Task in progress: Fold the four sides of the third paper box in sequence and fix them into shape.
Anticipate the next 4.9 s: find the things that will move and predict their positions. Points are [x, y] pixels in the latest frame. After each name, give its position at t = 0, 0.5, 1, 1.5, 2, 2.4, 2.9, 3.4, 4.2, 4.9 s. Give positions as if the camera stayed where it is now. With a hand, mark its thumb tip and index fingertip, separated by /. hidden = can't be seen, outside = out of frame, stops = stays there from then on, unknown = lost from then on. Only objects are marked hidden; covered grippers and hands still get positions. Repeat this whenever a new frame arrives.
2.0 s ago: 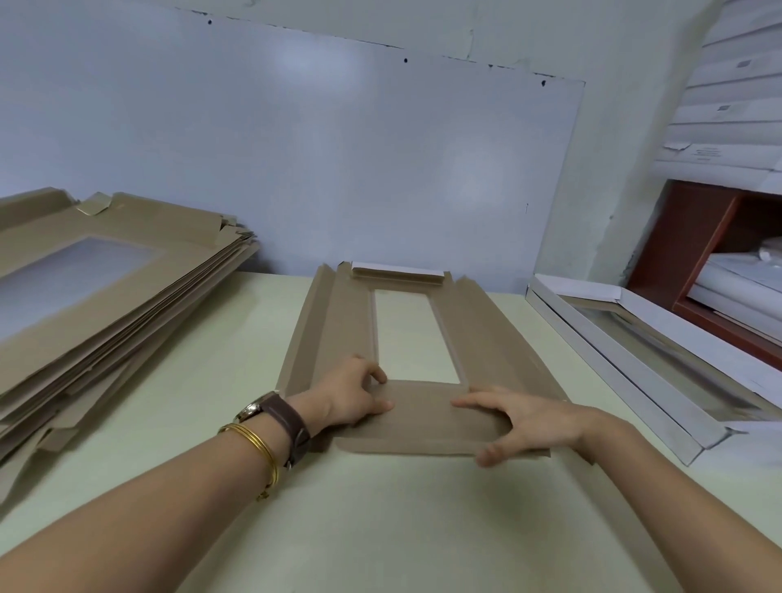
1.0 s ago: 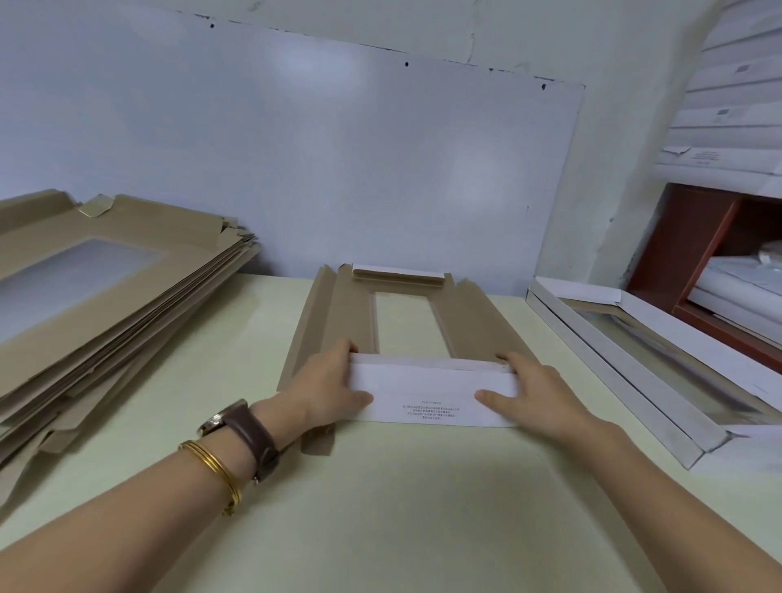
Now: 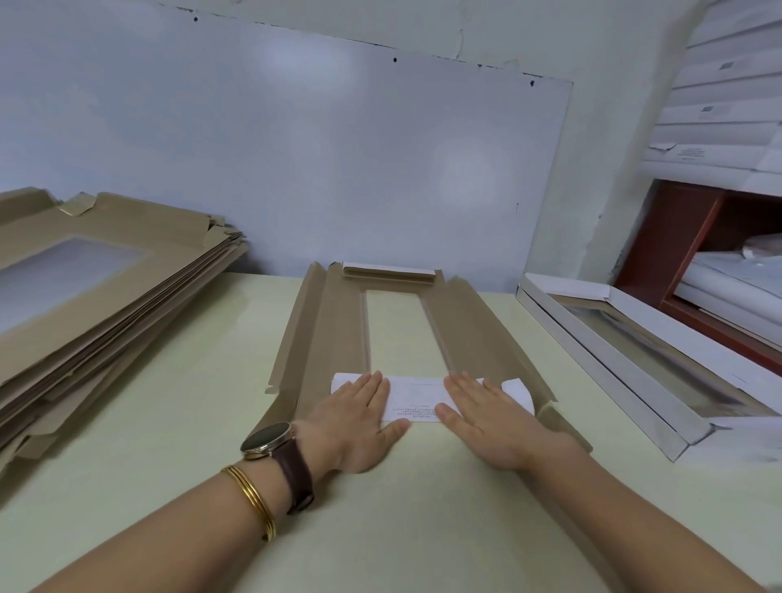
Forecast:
left hand: [404, 417]/[384, 374] [404, 418]/[385, 374] [403, 418]/[384, 374] [393, 410]/[364, 371] [359, 397]/[350, 409] [359, 379]/[350, 347] [350, 399]/[348, 362] [413, 423]/[422, 388] [377, 425]/[362, 379] [384, 442]/[391, 408]
right hand: [439, 408]/[448, 376] [444, 410]/[465, 374] [441, 437]/[485, 395] [450, 446]/[492, 403] [472, 394]/[483, 429] [493, 379]/[500, 402] [491, 407]/[497, 417] [427, 414]/[423, 387] [438, 438]/[452, 393] [455, 453]/[452, 395]

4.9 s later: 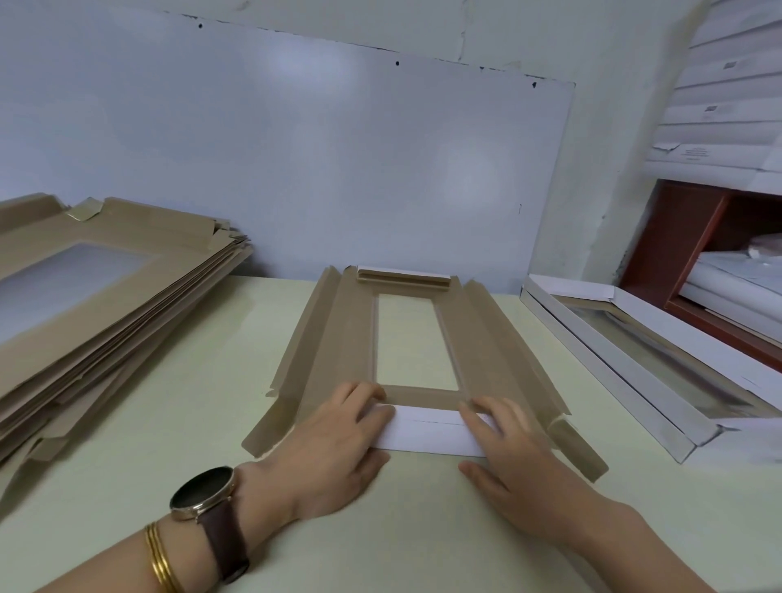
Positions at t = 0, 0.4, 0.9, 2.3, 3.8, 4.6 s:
left hand: [390, 444]/[396, 410] [382, 418]/[376, 426] [379, 407]/[395, 394] [409, 412]/[414, 370] [372, 394]/[373, 367] [376, 389]/[374, 391]
right hand: [461, 455]/[457, 396] [497, 436]/[470, 434] [468, 408]/[452, 412] [382, 394]/[381, 363] [478, 399]/[480, 373] [489, 396]/[479, 405]

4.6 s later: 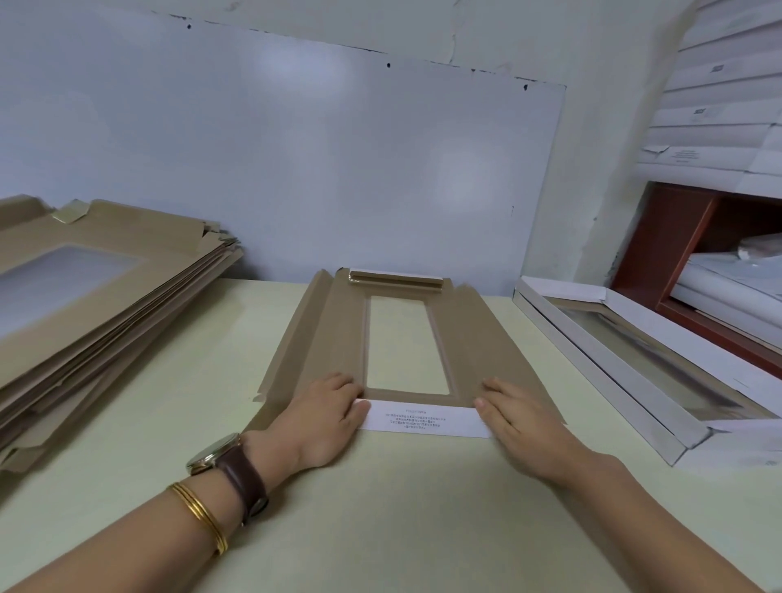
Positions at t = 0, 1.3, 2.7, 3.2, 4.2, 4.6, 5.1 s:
left hand: [366, 394]/[365, 396] [348, 446]/[344, 445] [338, 444]/[343, 387] [340, 440]/[344, 407] [321, 455]/[339, 421] [317, 459]/[333, 419] [297, 455]/[327, 439]
right hand: [481, 400]/[471, 408] [504, 455]/[507, 458] [506, 445]/[502, 408] [525, 421]/[513, 431] [574, 459]/[508, 430] [531, 438]/[505, 430] [533, 438]/[507, 434]

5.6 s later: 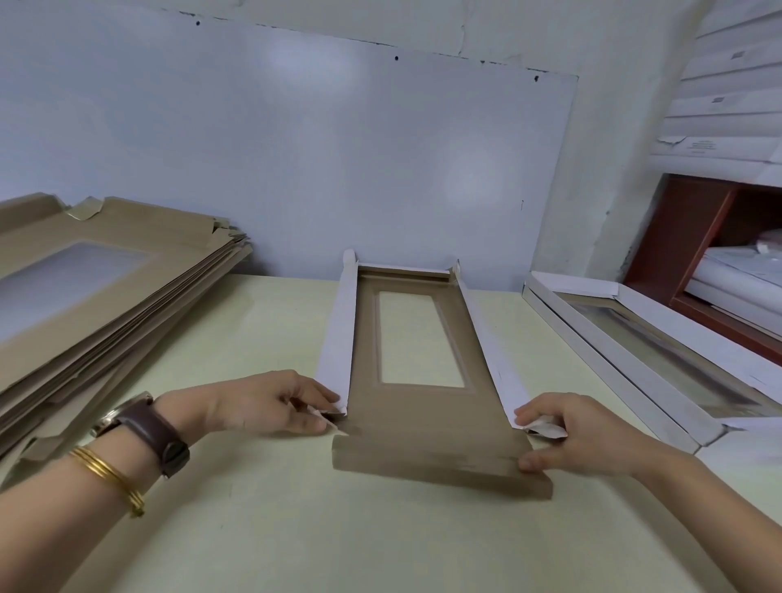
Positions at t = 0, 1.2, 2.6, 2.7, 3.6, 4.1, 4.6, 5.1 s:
left hand: [328, 424]/[347, 421] [349, 395]/[324, 417] [360, 396]/[340, 415] [360, 397]/[343, 415] [337, 425]/[364, 402] [353, 439]/[368, 401] [354, 392]/[353, 375] [357, 391]/[372, 374]
right hand: [517, 466]/[513, 423] [524, 466]/[514, 424] [514, 407]/[515, 423] [516, 408]/[500, 411] [551, 456]/[507, 419] [524, 458]/[503, 416] [517, 411]/[509, 379] [515, 404]/[491, 390]

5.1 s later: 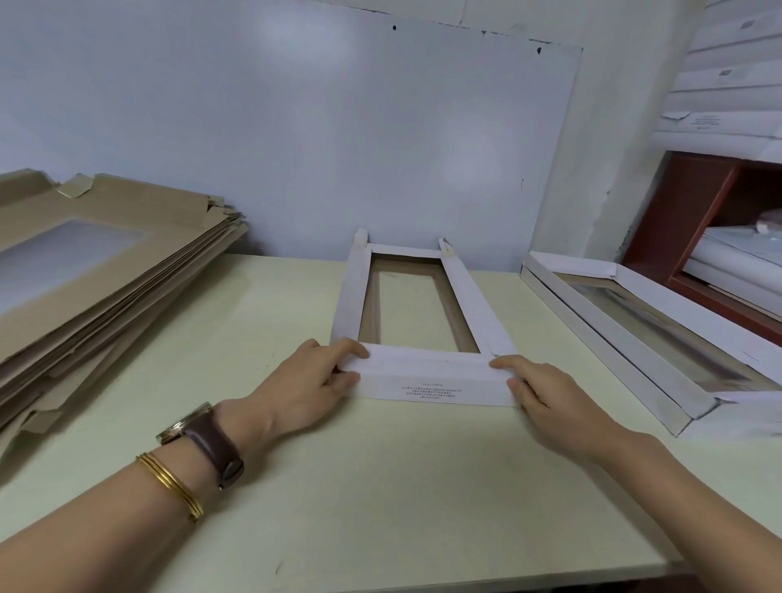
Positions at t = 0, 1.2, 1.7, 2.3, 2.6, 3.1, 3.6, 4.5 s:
left hand: [354, 368]/[370, 351] [356, 373]/[356, 378] [429, 387]/[413, 389] [440, 384]/[438, 383] [441, 384]/[433, 387] stops
right hand: [511, 380]/[488, 367] [508, 395]/[511, 408] [494, 392]/[503, 403] [507, 376]/[492, 390] [501, 374]/[489, 385] [488, 374]/[488, 374] [487, 372]/[486, 373] [512, 377]/[497, 376]

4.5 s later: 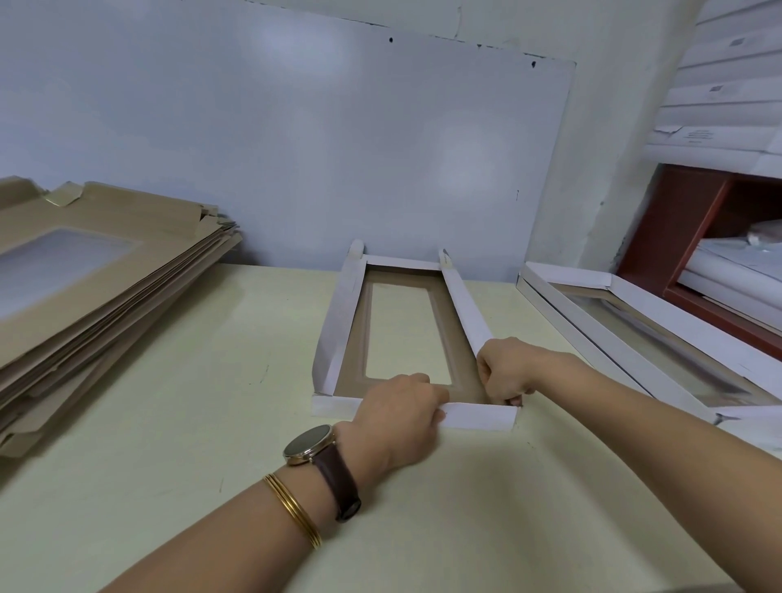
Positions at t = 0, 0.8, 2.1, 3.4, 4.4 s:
left hand: [440, 400]/[433, 405] [434, 402]/[425, 391] [323, 379]/[320, 374] [303, 386]/[314, 381] [351, 400]/[365, 408]
right hand: [512, 392]/[496, 391] [429, 417]/[445, 413] [407, 424]/[375, 424] [406, 422]/[373, 420] [479, 418]/[458, 405]

